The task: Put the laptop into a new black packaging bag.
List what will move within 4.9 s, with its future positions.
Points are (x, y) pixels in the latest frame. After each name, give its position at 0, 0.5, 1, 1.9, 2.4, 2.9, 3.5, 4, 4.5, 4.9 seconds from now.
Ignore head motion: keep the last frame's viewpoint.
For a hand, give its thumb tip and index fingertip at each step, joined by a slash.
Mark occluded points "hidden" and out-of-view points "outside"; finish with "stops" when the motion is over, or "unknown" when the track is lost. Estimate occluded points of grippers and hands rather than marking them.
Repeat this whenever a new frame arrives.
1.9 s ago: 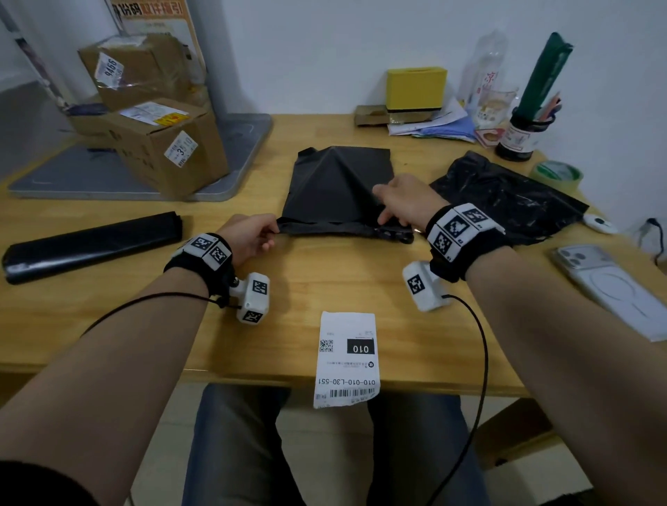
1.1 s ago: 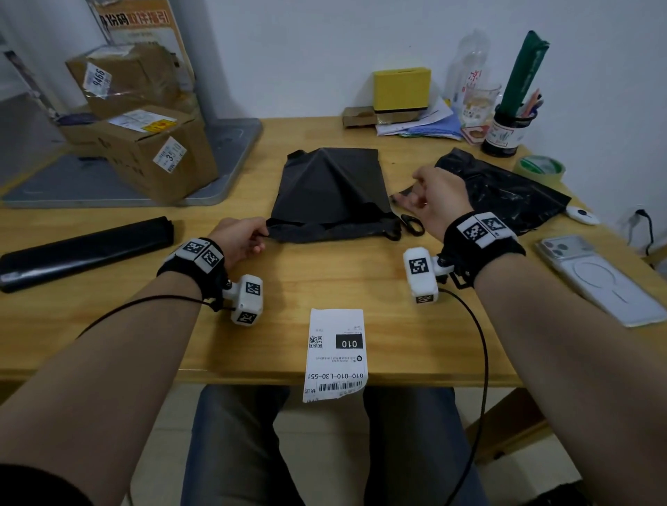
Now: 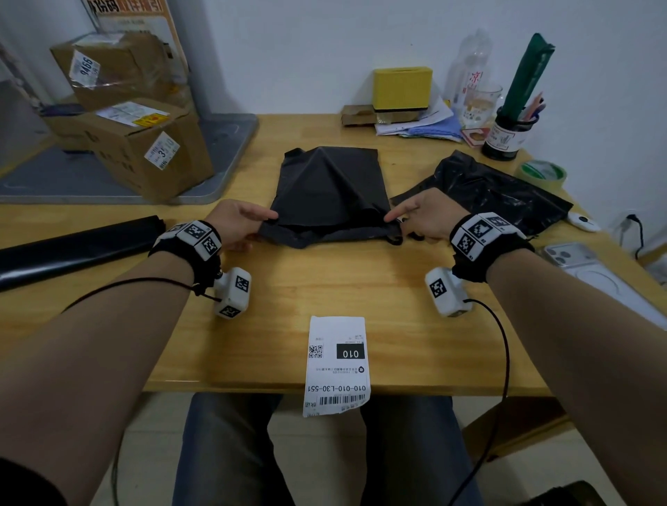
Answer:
flat black mailer bag: (331, 195) (324, 192) (310, 205) (311, 211) (316, 208) stops
left hand: (267, 224)/(278, 216) (258, 229)/(257, 227) (247, 244)/(232, 259) (248, 258)/(223, 259) (306, 197)/(316, 235) (299, 215)/(310, 244) (245, 222)/(257, 246) (307, 199)/(314, 239) (298, 211)/(307, 248) (260, 217)/(274, 251)
right hand: (403, 227)/(387, 221) (385, 227)/(397, 235) (374, 243)/(392, 249) (374, 250)/(396, 254) (327, 182)/(339, 200) (312, 226)/(315, 246) (357, 234)/(365, 252) (310, 215)/(316, 242) (313, 235)/(321, 257) (341, 239)/(348, 257)

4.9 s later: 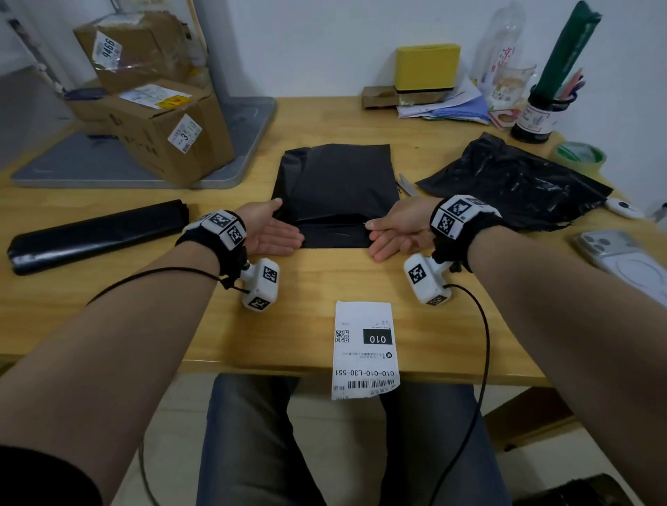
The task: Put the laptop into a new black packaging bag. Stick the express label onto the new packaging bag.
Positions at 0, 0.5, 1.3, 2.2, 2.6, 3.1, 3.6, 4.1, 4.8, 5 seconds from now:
white express label: (365, 349) (365, 349) (377, 348) (347, 202) (345, 155) (346, 151) (339, 161) stops
left hand: (283, 201)/(297, 236) (309, 243)/(315, 260) (405, 385)/(390, 365) (342, 180)/(343, 191) (335, 146)/(346, 155) (314, 150)/(319, 142) (324, 164)/(310, 161) (325, 170)/(311, 164) stops
right hand: (364, 224)/(372, 243) (394, 220)/(410, 254) (425, 274)/(403, 283) (372, 219)/(380, 218) (363, 166)/(369, 171) (366, 142)/(372, 157) (359, 159)/(368, 159) (352, 170)/(363, 167) (353, 170)/(368, 160) (353, 174)/(368, 166)

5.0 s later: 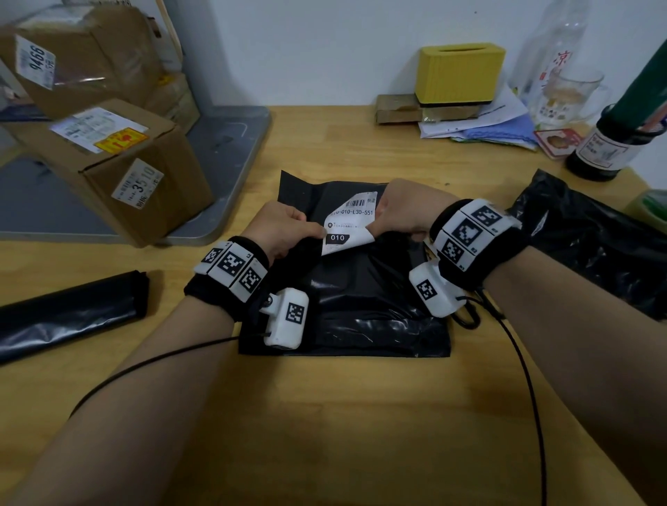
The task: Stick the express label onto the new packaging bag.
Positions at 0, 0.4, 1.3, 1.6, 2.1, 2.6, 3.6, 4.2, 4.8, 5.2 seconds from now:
white express label: (349, 222) (349, 230) (353, 241) stops
left hand: (329, 231)/(305, 226) (328, 245)/(323, 240) (358, 210)/(367, 237) (341, 199)/(358, 222) (328, 183)/(340, 192) (320, 201)/(337, 225) (367, 226)/(373, 254) (360, 185)/(374, 202) (345, 191)/(365, 205) (343, 221)/(368, 243)
right hand: (368, 233)/(388, 226) (366, 245)/(378, 240) (379, 209)/(384, 229) (363, 223)/(349, 240) (359, 235)/(348, 251) (358, 235)/(349, 251) (390, 233)/(403, 246) (402, 217)/(412, 232) (398, 218)/(408, 237) (404, 239)/(415, 261)

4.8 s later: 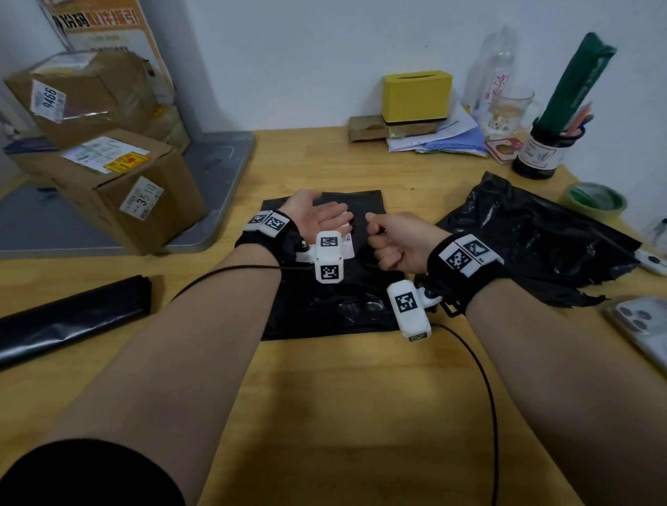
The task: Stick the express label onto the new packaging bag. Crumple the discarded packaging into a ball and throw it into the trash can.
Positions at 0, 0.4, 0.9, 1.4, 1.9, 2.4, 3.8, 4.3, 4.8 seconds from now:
torn black plastic packaging: (542, 237) (542, 237) (542, 237) (542, 237) (542, 237) (547, 232) (491, 197) (444, 187) (411, 177)
clear adhesive backing strip: hidden hidden hidden hidden (405, 269) (469, 241) hidden hidden hidden
left hand: (322, 196)/(341, 208) (321, 221)/(344, 238) (322, 260)/(335, 263) (386, 279)/(390, 281) (399, 276)/(400, 278) (440, 234)/(448, 233) (511, 225)/(494, 225) (459, 214)/(447, 213) (407, 204)/(393, 201)
right hand: (367, 216)/(375, 229) (373, 232)/(381, 247) (389, 226)/(403, 250) (399, 207)/(396, 234) (404, 217)/(381, 238) (483, 202)/(475, 239) (503, 209)/(485, 198) (457, 188)/(419, 201) (478, 194)/(471, 199)

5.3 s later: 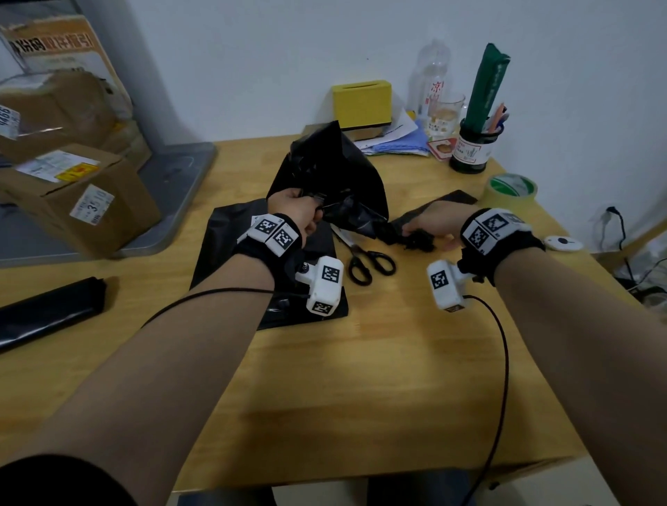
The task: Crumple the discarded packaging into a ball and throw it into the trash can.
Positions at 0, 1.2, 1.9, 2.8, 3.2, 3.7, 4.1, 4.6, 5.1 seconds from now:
torn black plastic packaging: (336, 186) (320, 171) (296, 193) (278, 213) (266, 256) (328, 285) (548, 351) outside outside
left hand: (320, 202)/(317, 199) (300, 224)/(314, 191) (273, 179)/(290, 160) (280, 231)/(281, 219) (264, 265)/(258, 254) (291, 288)/(318, 270) (513, 327)/(535, 312) outside outside
right hand: (400, 227)/(410, 233) (324, 210)/(331, 212) (316, 200)/(315, 204) (289, 175)/(300, 202) (280, 238)/(280, 230) (333, 297)/(331, 289) (553, 362)/(548, 371) outside outside

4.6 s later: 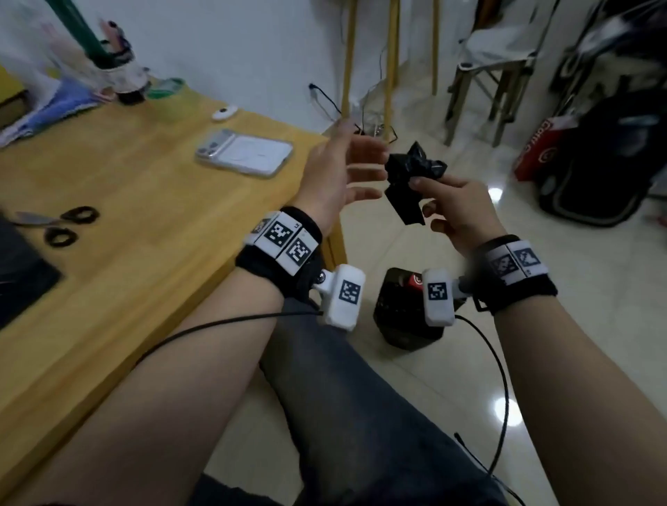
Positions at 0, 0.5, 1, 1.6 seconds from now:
torn black plastic packaging: (411, 180) (419, 283) (397, 293) (397, 293)
left hand: (347, 122)/(383, 155) (386, 228)/(404, 243) (372, 252)/(388, 260) (376, 253)/(391, 262)
right hand: (412, 186)/(411, 183) (424, 285)/(424, 285) (416, 282)/(406, 305) (419, 287)/(403, 307)

